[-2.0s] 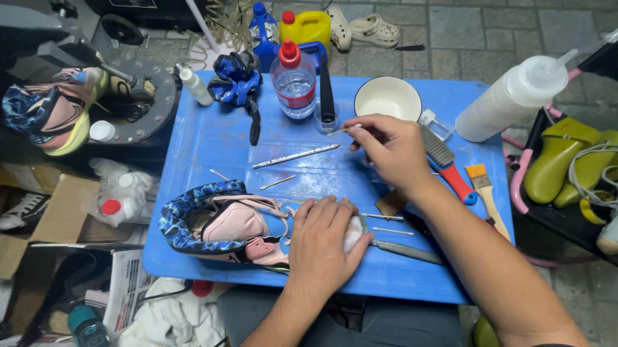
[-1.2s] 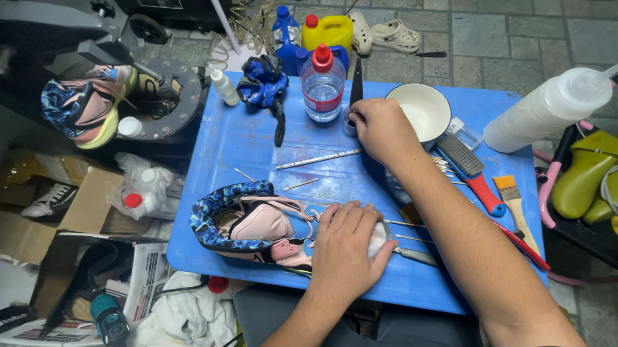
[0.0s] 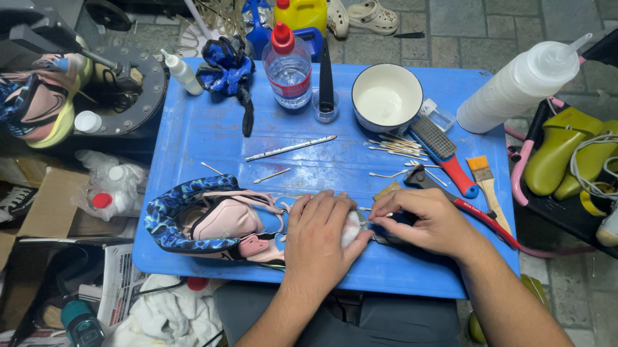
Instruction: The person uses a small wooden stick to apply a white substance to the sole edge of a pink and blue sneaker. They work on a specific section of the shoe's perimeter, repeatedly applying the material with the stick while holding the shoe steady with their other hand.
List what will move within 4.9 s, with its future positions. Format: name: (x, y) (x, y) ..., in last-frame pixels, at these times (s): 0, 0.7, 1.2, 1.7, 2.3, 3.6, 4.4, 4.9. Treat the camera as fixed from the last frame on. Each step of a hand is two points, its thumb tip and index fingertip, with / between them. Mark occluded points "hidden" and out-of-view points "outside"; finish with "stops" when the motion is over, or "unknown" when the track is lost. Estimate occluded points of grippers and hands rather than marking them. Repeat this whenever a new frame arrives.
wooden cotton swab: (382, 218) (380, 224) (379, 209) (346, 112) (353, 111) (379, 209) (368, 179) (368, 179)
metal utility knife: (398, 247) (398, 247) (398, 247) (398, 247) (398, 247) (398, 247) (403, 243) (439, 235)
left hand: (370, 236)/(352, 204) (360, 239)/(354, 204) (359, 240)/(352, 202) (362, 243)/(352, 204) (361, 241)/(349, 200) (357, 245)/(348, 205) (354, 260)/(350, 251) (386, 264)/(396, 251)
right hand: (381, 224)/(384, 218) (381, 230)/(383, 222) (379, 219)/(383, 212) (339, 111)/(344, 107) (345, 116)/(353, 112) (378, 211)/(381, 203) (404, 242)/(409, 225) (428, 248)/(423, 228)

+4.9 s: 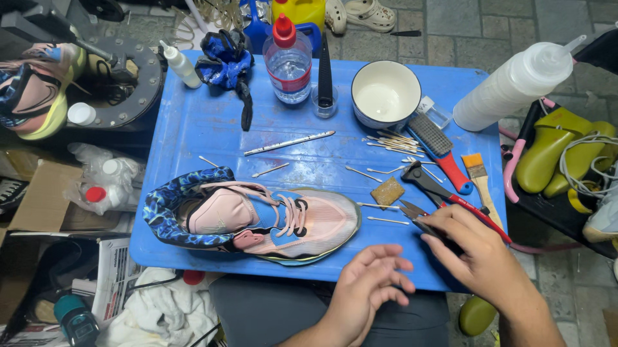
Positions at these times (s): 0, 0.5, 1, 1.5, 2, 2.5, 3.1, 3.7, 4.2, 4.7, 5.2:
metal utility knife: (435, 229) (403, 205) (393, 196) (409, 188) (415, 191) (412, 192) (417, 203) (418, 210) (411, 207) stops
left hand: (381, 259)/(391, 246) (363, 221)/(350, 194) (365, 222)/(350, 199) (365, 225)/(350, 200) (365, 232)/(352, 202) (363, 225)/(349, 201) stops
right hand: (423, 243)/(419, 223) (391, 213)/(384, 199) (378, 216)/(377, 204) (377, 214)/(369, 201) (373, 213)/(373, 202) (377, 215)/(368, 202) (373, 218)/(372, 207) (373, 220)/(374, 210) (369, 215)/(370, 206) (368, 212)/(368, 203) (372, 218)/(370, 206)

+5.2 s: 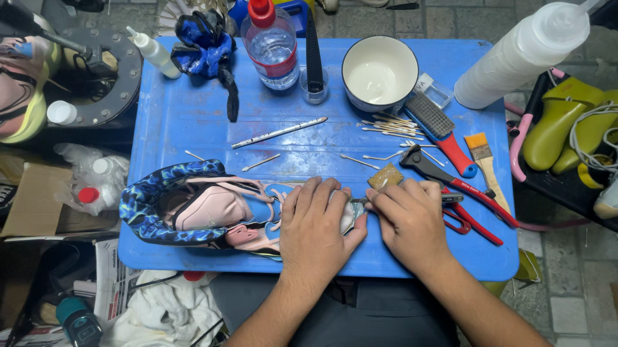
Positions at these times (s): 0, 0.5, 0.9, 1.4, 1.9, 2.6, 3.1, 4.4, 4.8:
pink and blue sneaker: (239, 210) (235, 210) (239, 209) (240, 219) (241, 226) (240, 223) (247, 221) (278, 210) (281, 214)
metal utility knife: (409, 199) (411, 209) (414, 210) (412, 209) (410, 206) (408, 214) (413, 217) (518, 242) (517, 246)
left hand: (362, 216)/(345, 189) (360, 216)/(343, 189) (357, 232)/(349, 191) (358, 220)/(345, 184) (357, 218)/(342, 182) (356, 219)/(342, 180) (357, 219)/(343, 179) (334, 216)/(318, 183) (339, 217)/(322, 182)
right hand: (370, 206)/(368, 194) (372, 212)/(370, 199) (373, 210)/(373, 202) (371, 209)/(373, 200) (369, 206)/(372, 197) (369, 214)/(373, 207) (376, 218)/(379, 210) (498, 234)/(501, 231) (503, 239)/(505, 236)

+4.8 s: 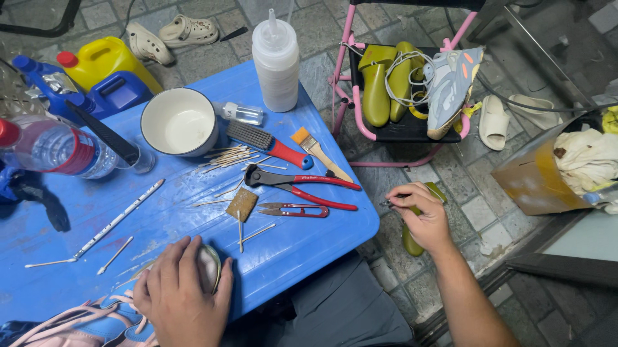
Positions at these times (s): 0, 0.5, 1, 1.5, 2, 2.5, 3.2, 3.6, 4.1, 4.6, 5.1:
pink and blue sneaker: (111, 316) outside outside outside (118, 325) (123, 320) (122, 316) (120, 317) (119, 316) (123, 319) (119, 322)
metal utility knife: (406, 206) (382, 196) (297, 224) (286, 203) (277, 202) (269, 197) (274, 202) (277, 203) (278, 204) (277, 206) (277, 209)
left hand: (231, 262)/(194, 238) (311, 322)/(317, 299) outside outside (231, 270)/(209, 255) (244, 260)/(215, 242) (247, 260)/(220, 241) stops
right hand: (394, 205)/(393, 202) (376, 201)/(371, 182) (287, 230)/(278, 214) (264, 231)/(255, 217) (251, 239)/(244, 228) (255, 235)/(237, 228) (261, 237)/(240, 231) (261, 238)/(239, 230) (265, 236)/(236, 231) (261, 239)/(236, 232) (253, 244)/(239, 234)

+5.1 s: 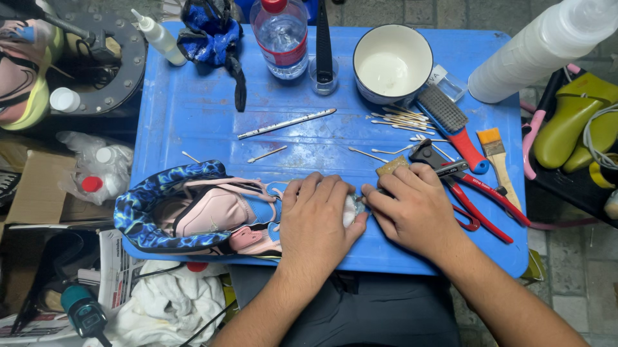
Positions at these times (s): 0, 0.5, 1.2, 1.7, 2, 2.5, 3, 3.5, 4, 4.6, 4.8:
metal utility knife: (416, 182) (413, 181) (414, 181) (412, 183) (414, 183) (415, 183) (415, 185) (413, 181) (416, 198) stops

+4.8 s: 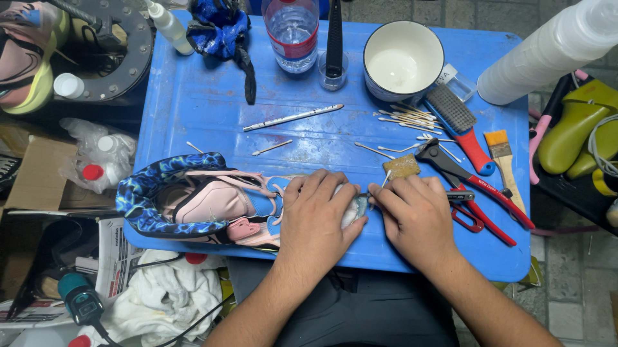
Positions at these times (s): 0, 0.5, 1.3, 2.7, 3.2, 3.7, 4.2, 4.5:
metal utility knife: (419, 195) (417, 189) (417, 200) (416, 209) (415, 213) stops
left hand: (363, 222)/(353, 191) (361, 220)/(354, 190) (359, 217)/(351, 192) (360, 217)/(352, 191) (360, 217)/(352, 190) (360, 217)/(351, 188) (361, 206)/(358, 191) (358, 204)/(355, 196)
right hand: (373, 202)/(370, 188) (374, 199)/(368, 188) (381, 210)/(368, 195) (377, 213)/(369, 200) (375, 213)/(369, 199) (373, 212)/(369, 200) (373, 213)/(371, 205) (372, 216)/(370, 206)

